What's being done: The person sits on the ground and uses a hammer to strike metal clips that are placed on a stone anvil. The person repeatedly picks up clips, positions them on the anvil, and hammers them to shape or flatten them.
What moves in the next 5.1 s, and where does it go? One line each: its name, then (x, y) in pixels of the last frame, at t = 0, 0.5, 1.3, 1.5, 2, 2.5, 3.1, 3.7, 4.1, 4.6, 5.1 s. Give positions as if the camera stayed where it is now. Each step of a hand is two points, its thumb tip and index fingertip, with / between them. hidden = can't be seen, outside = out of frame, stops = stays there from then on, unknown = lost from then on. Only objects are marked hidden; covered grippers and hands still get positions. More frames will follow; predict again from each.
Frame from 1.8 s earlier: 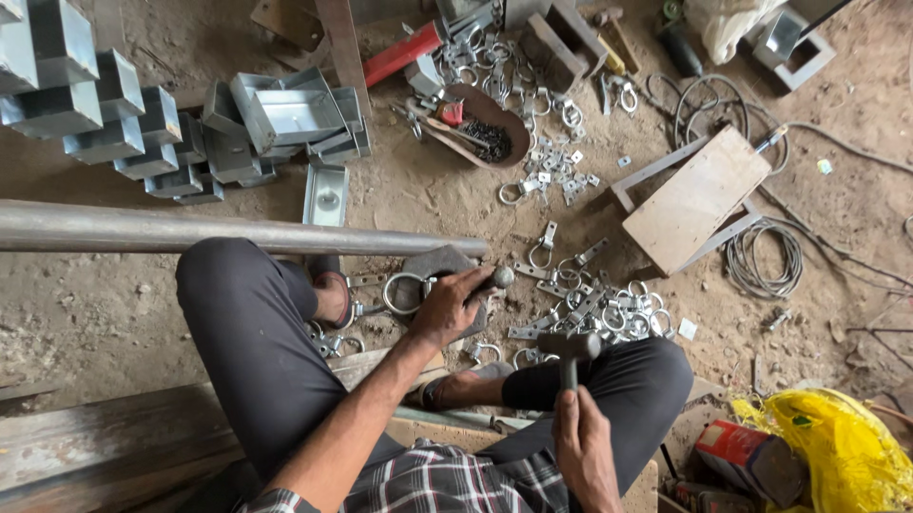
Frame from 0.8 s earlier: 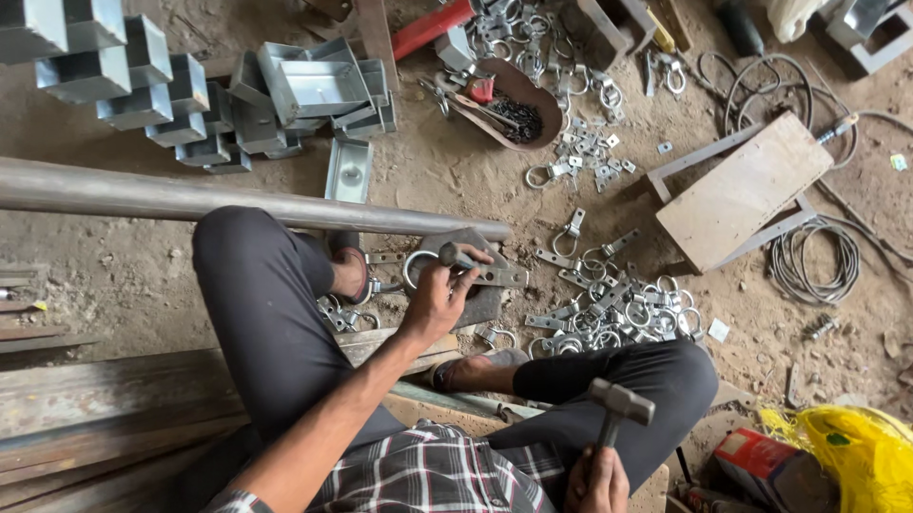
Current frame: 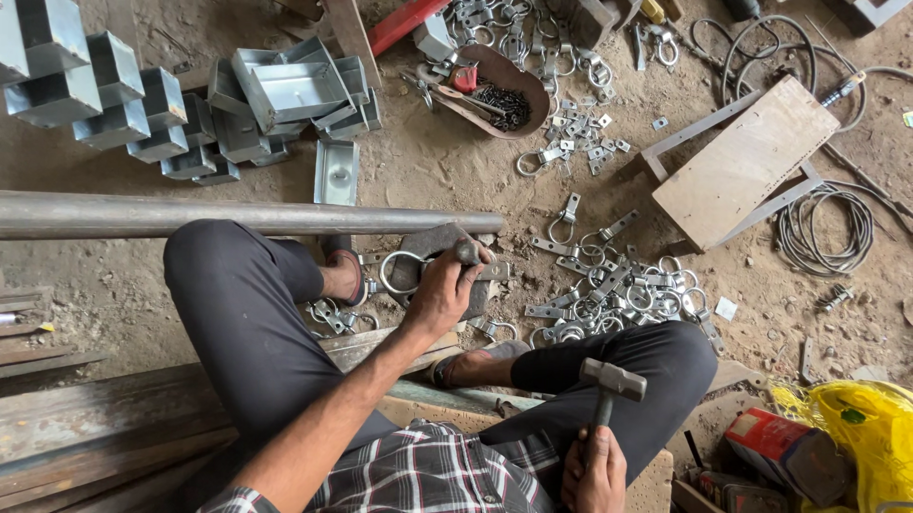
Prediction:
dark steel hammer: (605, 403) (597, 400) (526, 283) (565, 322) (616, 412) (610, 405) (605, 404) (557, 286) (533, 282) (565, 316) (647, 389)
tapered steel punch: (465, 258) (482, 259) (481, 259) (470, 258) (455, 253) (393, 217) (403, 244) (404, 244) (393, 241) (374, 246) (312, 313)
metal strap clip with large ring: (432, 272) (432, 272) (432, 272) (432, 272) (432, 272) (432, 272) (459, 277) (461, 275) (455, 277) stops
left hand: (479, 264)/(483, 260) (492, 269)/(494, 251) (494, 267)/(495, 247) (491, 259)/(493, 251) (467, 258)/(472, 254) (438, 241)/(410, 226) (438, 273)/(408, 248) (435, 274)/(418, 260) (427, 272)/(411, 255) (415, 264)/(386, 254) (353, 311)/(331, 339)
right hand: (607, 425)/(578, 435) (599, 422)/(574, 437) (552, 332)/(542, 342) (568, 354)/(555, 377) (619, 439)/(591, 446) (609, 429)/(588, 446) (601, 425)/(584, 444) (509, 301)/(537, 295) (483, 299)/(509, 295) (520, 340)/(535, 343) (609, 419)/(623, 427)

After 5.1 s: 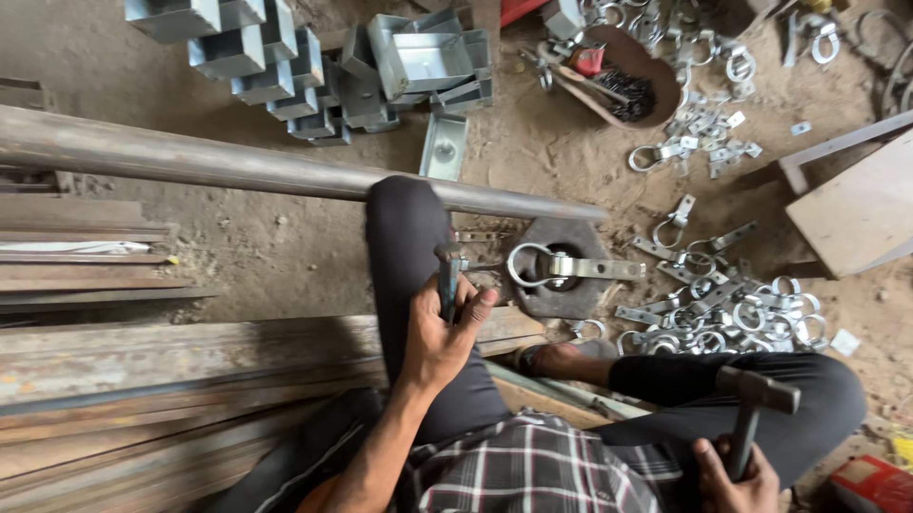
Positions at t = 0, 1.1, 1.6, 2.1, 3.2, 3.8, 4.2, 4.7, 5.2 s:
dark steel hammer: (747, 420) (736, 418) (731, 421) (731, 419) (717, 412) (713, 412) stops
tapered steel punch: (448, 286) (437, 295) (437, 292) (438, 291) (466, 227) (559, 249) (557, 244) (559, 249) (569, 253)
metal strap clip with large ring: (573, 266) (573, 266) (573, 266) (573, 266) (558, 265) (631, 276) stops
left hand: (491, 291)/(460, 315) (475, 323)/(450, 309) (476, 319)/(451, 303) (478, 318)/(452, 302) (497, 240)/(472, 242) (564, 252)/(567, 239) (574, 254)/(573, 245) (581, 258)/(578, 251) (590, 261)/(584, 250)
right hand: (700, 444)/(713, 455) (698, 428)/(709, 446) (693, 427)/(704, 446) (694, 427)/(702, 447) (676, 430)/(685, 438) (676, 428)/(683, 439) stops

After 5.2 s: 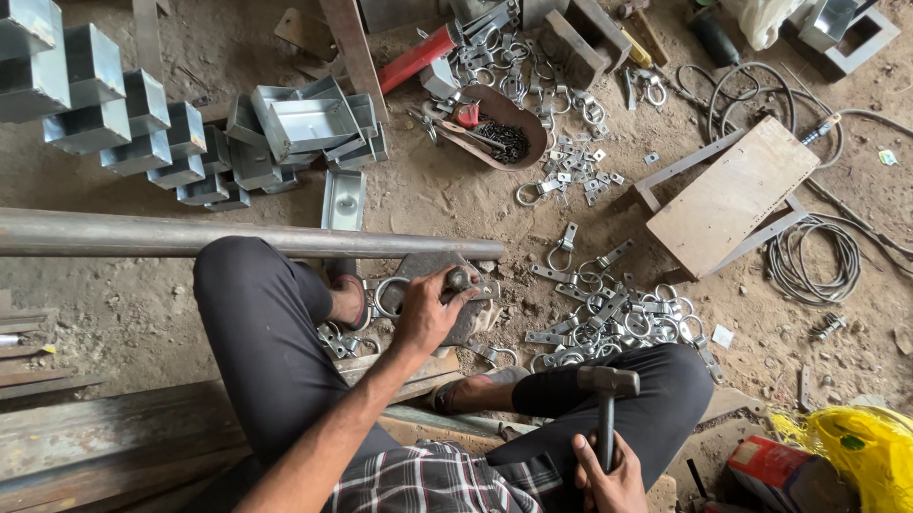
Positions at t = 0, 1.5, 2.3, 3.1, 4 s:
dark steel hammer: (606, 413) (604, 416) (606, 418) (607, 412) (547, 314)
tapered steel punch: (455, 284) (472, 281) (459, 276) (473, 282) (477, 280)
right hand: (575, 435)/(585, 446) (575, 433)/(587, 446) (578, 432)/(590, 449) (606, 424)/(591, 446) (545, 347)/(538, 363)

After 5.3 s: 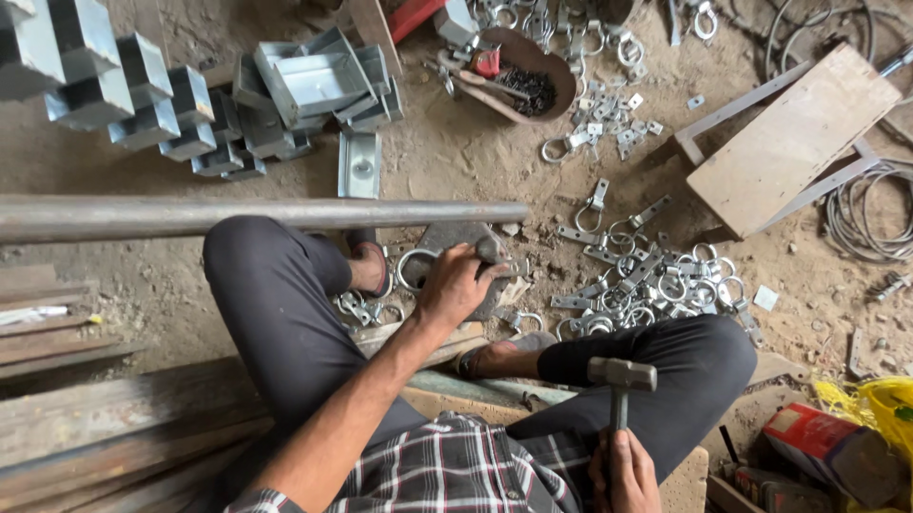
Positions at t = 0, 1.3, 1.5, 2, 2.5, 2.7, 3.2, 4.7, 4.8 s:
dark steel hammer: (619, 406) (617, 408) (626, 402) (619, 392) (608, 393) (590, 361) (538, 316) (681, 447) (679, 450)
tapered steel punch: (485, 256) (463, 252) (469, 257) (476, 264) (486, 272) (502, 278) (497, 271) (456, 438) (455, 440)
left hand: (504, 266)/(497, 259) (487, 252)/(487, 240) (494, 261)/(493, 245) (498, 272)/(496, 259) (506, 272)/(501, 263) (491, 270)/(507, 255) (499, 272)/(511, 253) (436, 420)/(430, 427) (433, 420)/(429, 428)
right hand: (612, 447)/(610, 434) (615, 428)/(589, 443) (624, 427)/(595, 437) (620, 415)/(592, 426) (602, 411)/(586, 429) (587, 386)/(587, 397) (533, 345)/(540, 353) (672, 477)/(673, 479) (670, 485)/(669, 479)

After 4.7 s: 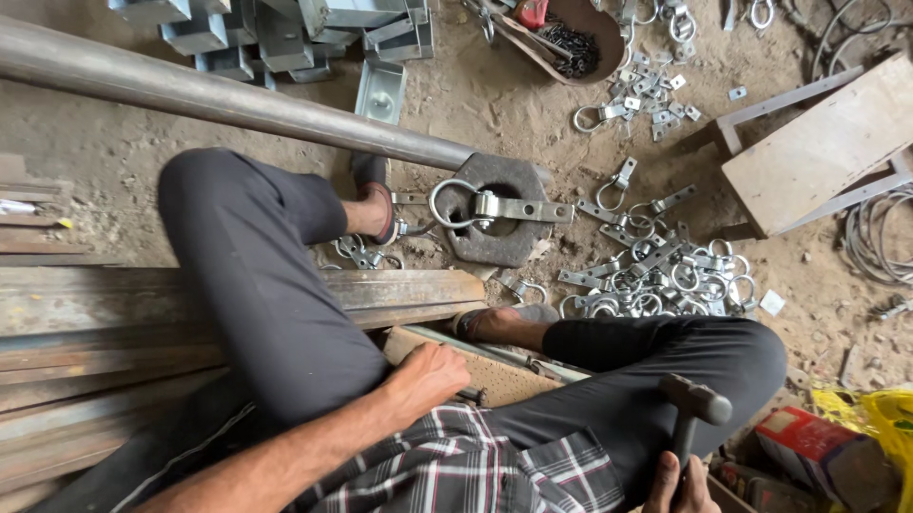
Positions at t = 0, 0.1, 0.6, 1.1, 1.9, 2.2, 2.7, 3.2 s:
dark steel hammer: (686, 429) (683, 432) (695, 432) (651, 354) (593, 276) (619, 299) (570, 253) (661, 291)
metal strap clip with large ring: (496, 207) (496, 207) (505, 207) (478, 220) (481, 222) (484, 231) (482, 225) (491, 224)
left hand: (436, 373)/(429, 379) (433, 373)/(428, 379) (428, 204)/(449, 198) (421, 222)/(430, 222) (431, 222)/(444, 228) (457, 261)/(451, 256) (442, 253)/(452, 246) (445, 217)/(452, 246)
right hand: (674, 458)/(674, 459) (669, 465)/(670, 459) (686, 464)/(693, 470) (649, 386)/(634, 402) (592, 304)/(576, 330) (621, 327)/(600, 353) (582, 280)/(564, 306) (661, 321)/(631, 348)

